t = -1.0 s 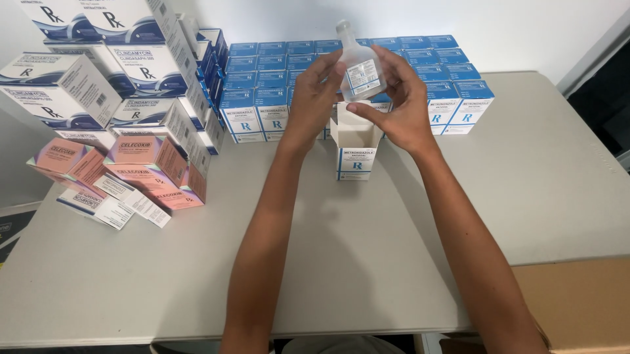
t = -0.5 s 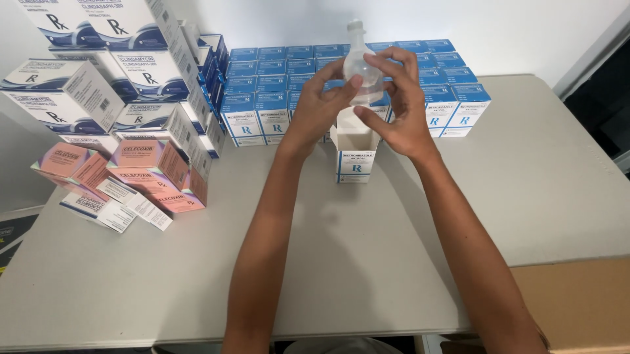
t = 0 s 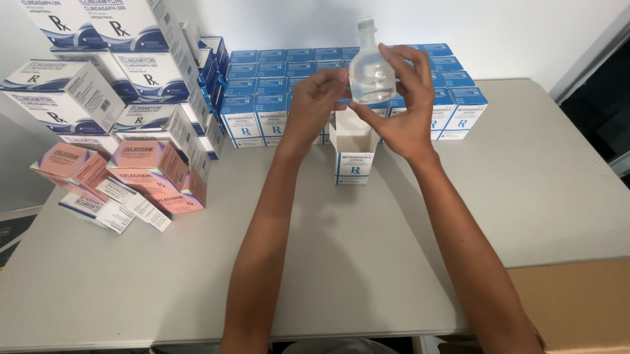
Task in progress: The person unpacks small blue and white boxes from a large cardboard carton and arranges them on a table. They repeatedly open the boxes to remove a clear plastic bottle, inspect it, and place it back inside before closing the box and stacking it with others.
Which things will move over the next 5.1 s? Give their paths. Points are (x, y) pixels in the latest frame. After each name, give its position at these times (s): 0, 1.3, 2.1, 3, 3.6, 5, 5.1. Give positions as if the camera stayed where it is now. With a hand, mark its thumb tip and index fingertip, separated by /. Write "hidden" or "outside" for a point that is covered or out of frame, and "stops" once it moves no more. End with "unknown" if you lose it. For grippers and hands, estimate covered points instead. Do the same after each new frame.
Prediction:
clear plastic bottle: (371, 71) (348, 109) (363, 107) (363, 104) (378, 91) stops
blue and white metronidazole box: (354, 156) (355, 132) (367, 94) (372, 104) (387, 93) (381, 91) (380, 91)
left hand: (344, 74)/(348, 71) (342, 140)/(353, 88) (351, 130)/(381, 96) (363, 124)/(366, 109) (374, 107)/(379, 84) (383, 96)/(380, 72) (374, 95)/(376, 71)
right hand: (351, 105)/(380, 43) (367, 149)/(373, 63) (367, 127)/(396, 48) (369, 126)/(397, 54) (384, 113)/(438, 36) (378, 112)/(428, 38) (380, 111)/(426, 37)

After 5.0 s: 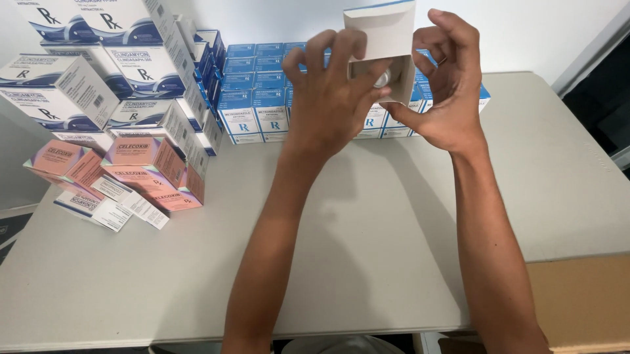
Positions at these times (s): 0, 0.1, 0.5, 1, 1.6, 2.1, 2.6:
blue and white metronidazole box: (384, 82) (383, 82) (369, 85) (358, 134) (353, 147) (352, 147) (358, 145)
left hand: (386, 87)/(383, 63) (377, 86)/(379, 61) (338, 59)/(336, 23) (349, 109)/(340, 85) (337, 137)/(350, 119) (333, 135)/(351, 132) (339, 148)/(347, 139)
right hand: (380, 104)/(433, 26) (382, 103)/(431, 25) (376, 94)/(403, 62) (370, 133)/(373, 109) (362, 138)/(367, 135) (365, 144)/(366, 136) (365, 153)/(372, 138)

